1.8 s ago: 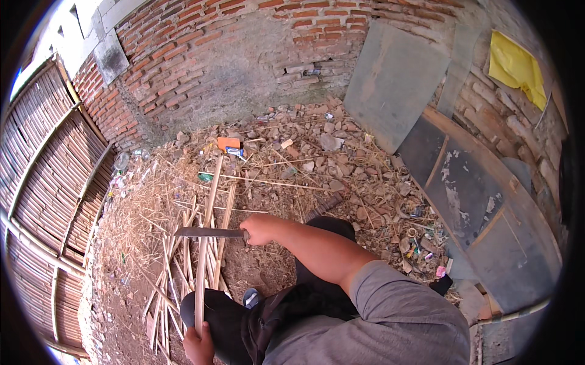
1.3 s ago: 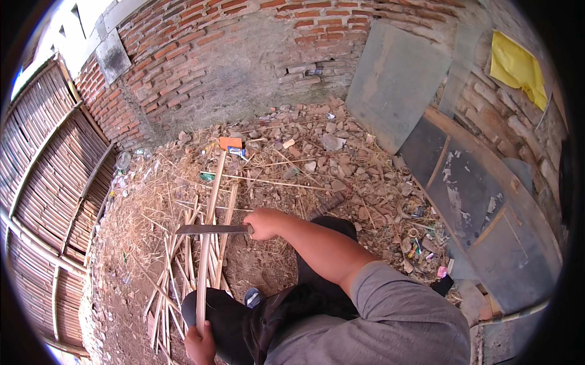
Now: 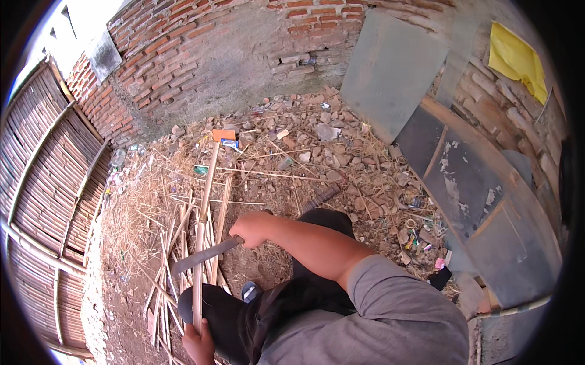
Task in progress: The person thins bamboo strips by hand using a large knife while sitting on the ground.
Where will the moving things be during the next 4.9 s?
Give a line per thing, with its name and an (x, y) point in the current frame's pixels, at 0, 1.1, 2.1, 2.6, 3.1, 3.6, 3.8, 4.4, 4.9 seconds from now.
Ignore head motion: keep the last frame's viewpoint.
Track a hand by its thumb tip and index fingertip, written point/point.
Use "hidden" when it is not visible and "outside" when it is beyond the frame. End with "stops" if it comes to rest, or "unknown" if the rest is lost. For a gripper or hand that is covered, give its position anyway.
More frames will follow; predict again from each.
large machete knife: (210, 253) (213, 260) (214, 235) (214, 222) (211, 231) (210, 249) (214, 239) (211, 225) (210, 226)
long bamboo strip: (198, 255) (200, 263) stops
right hand: (247, 241)/(242, 238) (251, 247)/(245, 242) (252, 239)/(246, 231) (250, 231)/(248, 222) (249, 236)/(245, 226) (249, 246)/(243, 237) (251, 239)/(246, 231) (246, 235)/(245, 224) (246, 236)/(246, 226)

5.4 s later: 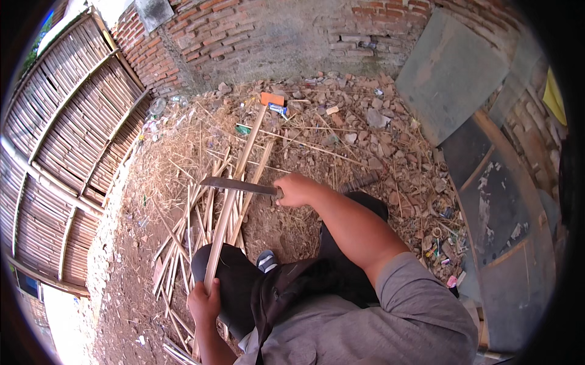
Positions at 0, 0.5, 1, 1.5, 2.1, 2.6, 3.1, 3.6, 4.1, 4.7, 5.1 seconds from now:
large machete knife: (245, 186) (245, 186) (244, 186) (244, 187) (241, 185) (247, 191) (240, 209) (243, 214) (247, 202) (246, 197) (249, 186)
right hand: (280, 204)/(282, 194) (279, 206)/(280, 194) (278, 207)/(280, 195) (277, 208)/(279, 197) (276, 207)/(277, 196) (284, 210)/(282, 197) (277, 216)/(276, 205) (280, 217)/(276, 206) (282, 209)/(279, 199) (280, 209)/(279, 197) (281, 201)/(281, 190)

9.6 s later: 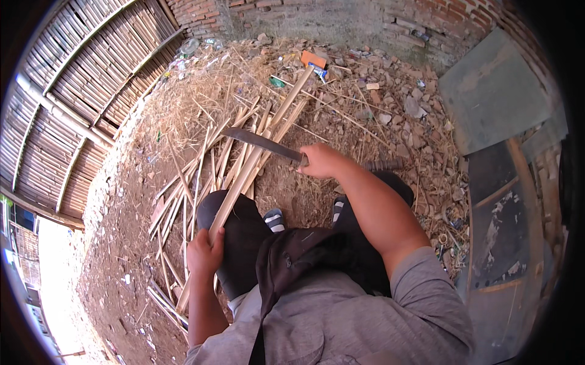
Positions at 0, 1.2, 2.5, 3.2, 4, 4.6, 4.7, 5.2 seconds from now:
large machete knife: (269, 145) (267, 145) (268, 153) (278, 137) (268, 152) (276, 137) (273, 142) (274, 142)
right hand: (300, 172)/(304, 160) (300, 175)/(304, 164) (305, 169)/(309, 159) (309, 162)/(311, 150) (304, 170)/(304, 159) (307, 162)/(310, 151) stops

